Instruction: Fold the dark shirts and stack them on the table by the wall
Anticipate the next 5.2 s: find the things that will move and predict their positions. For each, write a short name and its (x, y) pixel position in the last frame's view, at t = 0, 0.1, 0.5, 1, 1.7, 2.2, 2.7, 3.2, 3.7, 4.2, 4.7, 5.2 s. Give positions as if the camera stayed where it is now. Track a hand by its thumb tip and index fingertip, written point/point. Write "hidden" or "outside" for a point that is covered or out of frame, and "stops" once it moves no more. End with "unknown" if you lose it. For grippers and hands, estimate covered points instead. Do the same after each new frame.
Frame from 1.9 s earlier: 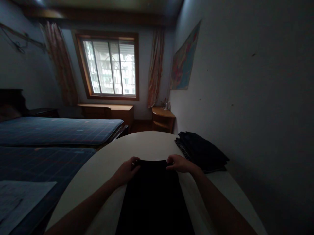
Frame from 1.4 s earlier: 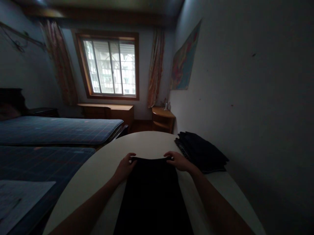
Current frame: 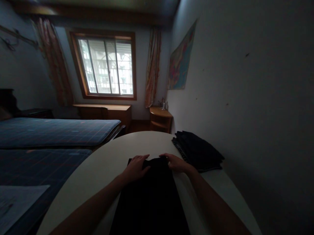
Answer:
black shirt: (150, 197) (150, 197) (149, 197) (149, 198) (151, 190) (151, 184) (150, 195) (151, 196) (151, 198) (151, 197) (149, 197) (152, 195)
left hand: (148, 167)/(150, 156) (151, 167)/(152, 156) (159, 162)/(161, 155) (142, 167)/(144, 158) (139, 153)/(139, 150) (137, 152)/(138, 148) (122, 183)/(129, 180) (120, 211)/(131, 205) (128, 170)/(132, 165) (129, 173)/(133, 172) stops
right hand: (167, 169)/(158, 158) (167, 169)/(159, 159) (166, 161)/(164, 156) (162, 170)/(163, 164) (163, 155)/(162, 150) (168, 154)/(165, 148) (178, 187)/(166, 179) (182, 216)/(170, 208) (175, 179)/(171, 168) (174, 175)/(169, 173) (171, 183)/(167, 169) (173, 175)/(171, 171)

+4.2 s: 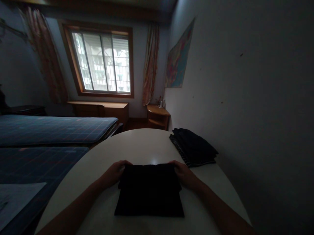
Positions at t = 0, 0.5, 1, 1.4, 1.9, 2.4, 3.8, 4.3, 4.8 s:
black shirt: (149, 190) (148, 189) (150, 188) (152, 187) (153, 188) (163, 188) (181, 148) (197, 129) (193, 141)
left hand: (128, 168)/(132, 167) (126, 167)/(130, 166) (126, 166)/(131, 166) (128, 161)/(134, 160) (139, 192)/(149, 173) (141, 184)/(149, 183) (167, 147)/(166, 130) unknown
right hand: (171, 169)/(167, 167) (168, 176)/(165, 164) (170, 169)/(168, 165) (175, 162)/(169, 158) (163, 181)/(161, 168) (174, 173)/(181, 179) (191, 146)/(184, 138) (208, 129)/(201, 125) (191, 132)/(192, 129)

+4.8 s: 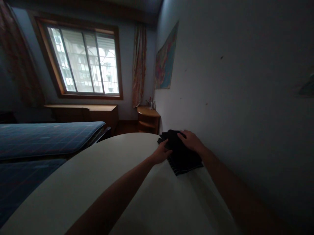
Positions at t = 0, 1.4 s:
right hand: (178, 135)/(180, 132) (143, 180)/(146, 167)

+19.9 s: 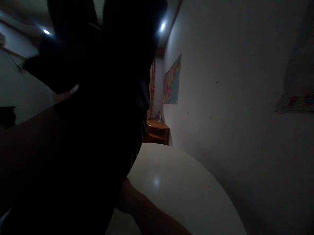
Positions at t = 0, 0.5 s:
pile of dark clothes: (98, 114) (135, 177)
right hand: (101, 180)/(94, 180) (159, 188)/(158, 176)

